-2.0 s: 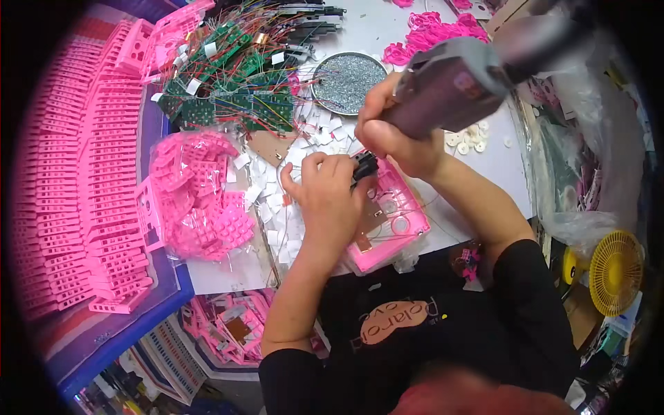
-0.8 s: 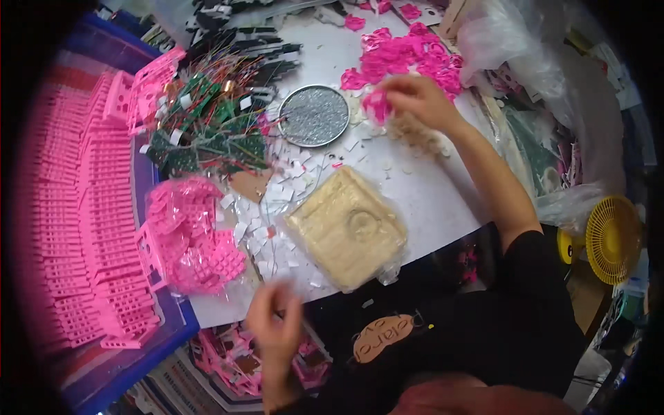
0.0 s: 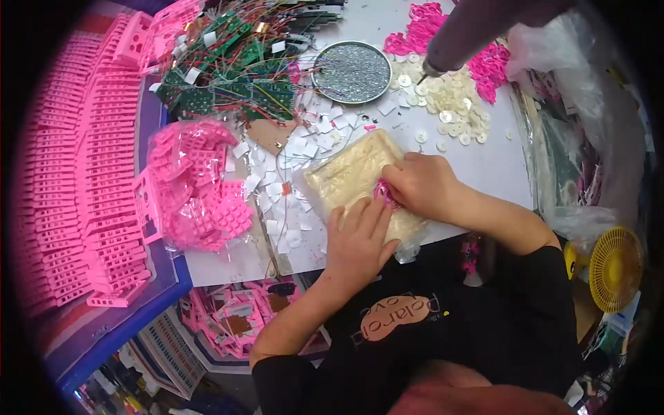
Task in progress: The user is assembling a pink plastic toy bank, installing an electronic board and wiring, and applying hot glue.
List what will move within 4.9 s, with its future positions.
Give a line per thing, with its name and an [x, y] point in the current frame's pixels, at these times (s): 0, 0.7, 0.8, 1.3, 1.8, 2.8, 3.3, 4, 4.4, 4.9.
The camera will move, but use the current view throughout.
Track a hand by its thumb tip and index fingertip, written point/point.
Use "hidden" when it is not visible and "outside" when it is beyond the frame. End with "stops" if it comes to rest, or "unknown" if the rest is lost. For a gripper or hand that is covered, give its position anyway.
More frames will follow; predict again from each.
pink toy bank front panel: [148, 206] [155, 199] [154, 197] [196, 198] [276, 200] [352, 192] [347, 193] [329, 209] [344, 185] [336, 154]
printed Hello Kitty card: hidden hidden hidden hidden [555, 83] [322, 217] [335, 210] [332, 221] [344, 193] [339, 165]
left hand: [393, 243]/[387, 208] [163, 197]/[139, 205] [168, 198]/[148, 196] [111, 244]/[64, 245] [237, 238]/[230, 215] [288, 242]/[256, 213] [349, 237]/[284, 200] [278, 215]/[253, 195] [289, 211]/[311, 197] [307, 204]/[319, 201]
right hand: [393, 188]/[395, 179] [399, 185]/[397, 175] [397, 187]/[394, 177] [548, 119]/[550, 113] [568, 105]/[567, 101] [385, 218]/[365, 159] [388, 251]/[362, 182] [380, 243]/[358, 184] [391, 216]/[380, 166] [383, 184]/[370, 149]

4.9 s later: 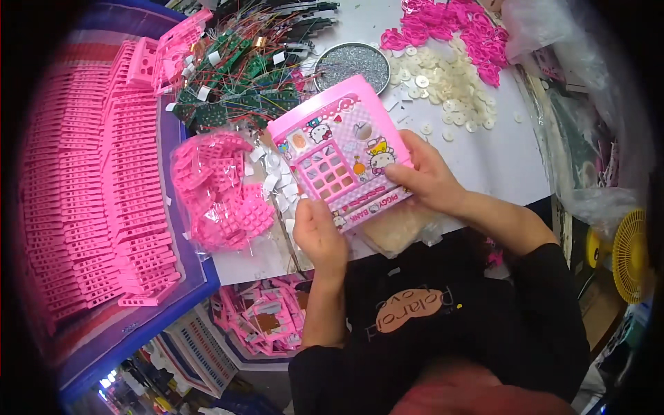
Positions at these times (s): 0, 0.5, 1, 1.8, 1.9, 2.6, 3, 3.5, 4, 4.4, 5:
gray electric screwdriver: outside outside outside outside outside outside outside outside [520, 31] [554, 182] [490, 177]
pink toy bank front panel: [340, 154] [396, 193] [379, 188] [380, 196] stops
printed Hello Kitty card: [343, 163] [407, 222] [398, 223] [385, 224] stops
small white plastic disc: hidden hidden hidden [393, 152] [387, 164] hidden hidden [401, 197] stops
left hand: [317, 202]/[330, 199] [348, 222]/[356, 199] [400, 240]/[398, 208] [387, 186]/[383, 177] [392, 180]/[392, 178] [388, 221]/[387, 200] [373, 169]/[370, 156] [361, 82]/[355, 81] [396, 159]/[387, 154] [404, 216]/[402, 210] [401, 218]/[396, 198]
right hand: [386, 178]/[374, 145] [428, 178]/[394, 148] [409, 194]/[392, 151] [405, 147]/[397, 139] [399, 170]/[395, 158] [407, 189]/[404, 178] [408, 190]/[405, 177] [493, 46]/[506, 22] [431, 69]/[413, 36] [439, 233]/[432, 188] [402, 204]/[405, 185]

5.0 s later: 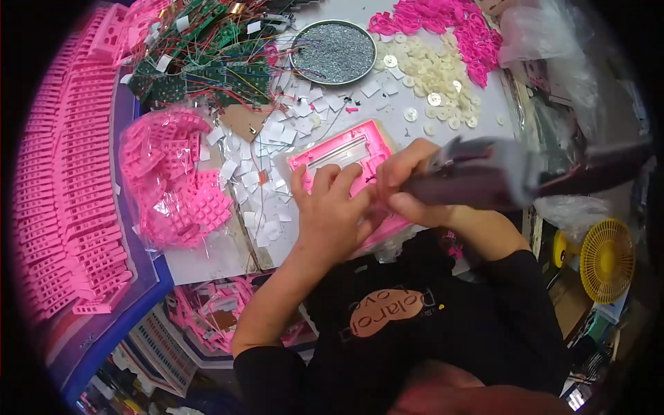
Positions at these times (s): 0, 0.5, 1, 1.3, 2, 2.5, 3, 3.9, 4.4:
gray electric screwdriver: [472, 176] [510, 119] [528, 57] [524, 61] [501, 10] hidden hidden outside outside
pink button keypad: hidden hidden hidden hidden [185, 213] [348, 275] [336, 195] [333, 202] [333, 202]
brown circuit board with wires: [246, 120] [246, 120] [246, 120] [246, 120] [246, 120] [246, 120] [246, 120] [266, 117] [194, 171]
left hand: [373, 214]/[369, 192] [357, 192]/[348, 168] [188, 161]/[184, 157] [207, 186]/[204, 165] [193, 198]/[186, 191] [307, 235]/[297, 211] [339, 229]/[337, 216] [252, 114]/[260, 124] [189, 202]/[182, 177]
right hand: [383, 200]/[390, 180] [423, 167]/[406, 118] [465, 76]/[449, 42] [461, 83]/[446, 49] [449, 54]/[491, 19] [378, 275]/[360, 269] [326, 193]/[314, 176] [367, 253]/[327, 203] [313, 171]/[318, 161]

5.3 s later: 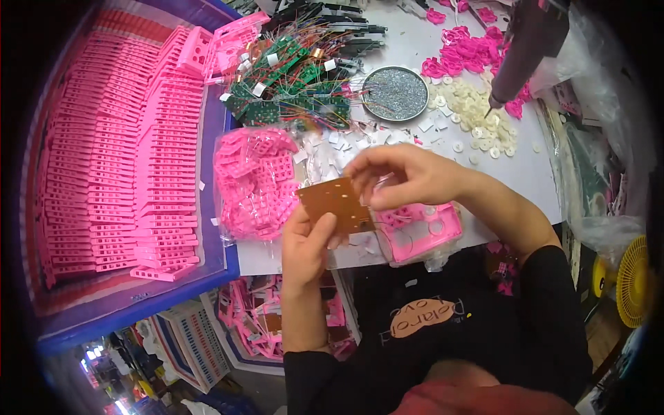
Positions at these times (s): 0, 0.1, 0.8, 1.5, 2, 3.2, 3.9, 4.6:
gray electric screwdriver: [531, 44] [531, 44] [531, 44] [531, 44] [531, 44] [531, 44] [531, 44] [482, 159]
brown circuit board with wires: [335, 206] [329, 206] [354, 234] [413, 205] [397, 210] stops
left hand: [332, 218]/[337, 196] [318, 213]/[326, 195] [345, 238]/[348, 222] [411, 290]/[406, 246] [382, 253]/[375, 235] [408, 87]/[398, 91] [379, 201]/[380, 198] [408, 224]/[403, 223]
right hand: [370, 205]/[347, 183] [384, 211]/[370, 207] [493, 227]/[486, 230] [413, 201]/[406, 187] [395, 204]/[388, 190] [417, 233]/[400, 207] [549, 83]/[539, 56] [412, 219]/[414, 191]

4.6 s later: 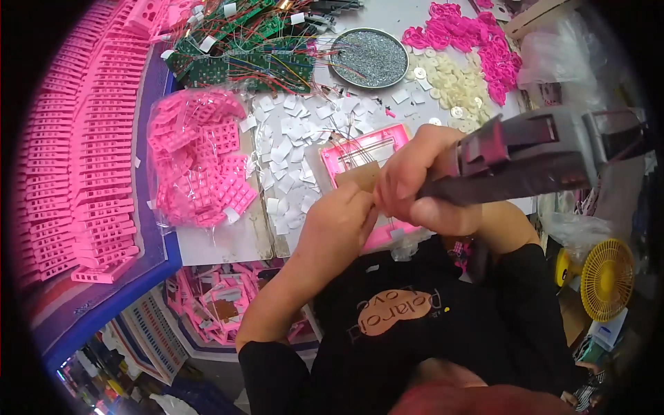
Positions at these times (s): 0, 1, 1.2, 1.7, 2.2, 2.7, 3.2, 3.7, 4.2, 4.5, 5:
gray electric screwdriver: [519, 158] [471, 139] [464, 144] [507, 127] [524, 173] [466, 198] [454, 239] [497, 195] [459, 141] [482, 150] [447, 137]
left hand: [376, 210]/[370, 208] [364, 210]/[359, 207] [368, 211]/[363, 207] [367, 215]/[363, 210] [376, 225]/[371, 222] [357, 221]/[344, 230] [358, 240]/[354, 233] [367, 221]/[363, 215] [349, 215]/[323, 193] [354, 202]/[351, 197] [327, 202]/[287, 168]
right hand: [405, 218]/[406, 181] [376, 173]/[385, 150] [370, 182]/[379, 160] [411, 170]/[410, 148] [443, 233]/[432, 192] [376, 230]/[380, 212] [365, 235]/[372, 230] [396, 244]/[393, 214] [351, 193]/[356, 168] [368, 205]/[365, 175] [338, 187]/[346, 163]

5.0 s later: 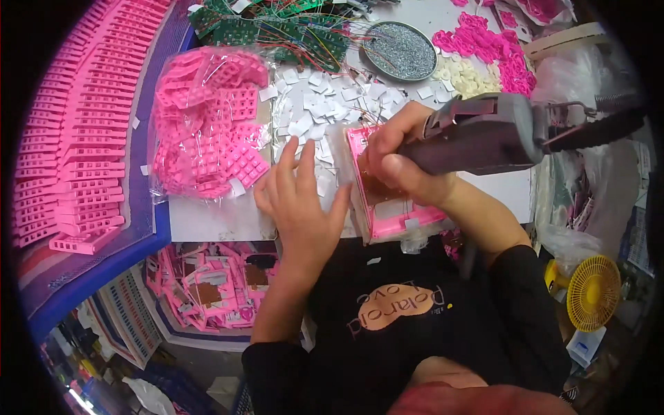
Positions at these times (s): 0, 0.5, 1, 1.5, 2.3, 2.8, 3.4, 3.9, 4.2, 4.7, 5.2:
gray electric screwdriver: [475, 136] [438, 128] [443, 16] [443, 16] [443, 16] [443, 16] [443, 16] [443, 16] [443, 16] hidden hidden
left hand: [344, 185]/[312, 142] [384, 235]/[384, 223] [396, 213]/[394, 206] [379, 213]/[377, 206] [375, 207]/[376, 201] [382, 202]/[382, 200] [380, 203]/[376, 197] [374, 209]/[377, 203] [344, 219]/[337, 213] [358, 200]/[364, 203] [395, 220]/[404, 212]
right hand: [377, 165]/[385, 143] [348, 172]/[362, 151] [420, 205]/[407, 187] [392, 203]/[397, 192] [399, 197]/[404, 190] [404, 201]/[403, 190] [400, 223]/[397, 213] [398, 226]/[389, 215] [402, 229]/[388, 212] [395, 241]/[385, 218] [426, 212]/[424, 198]

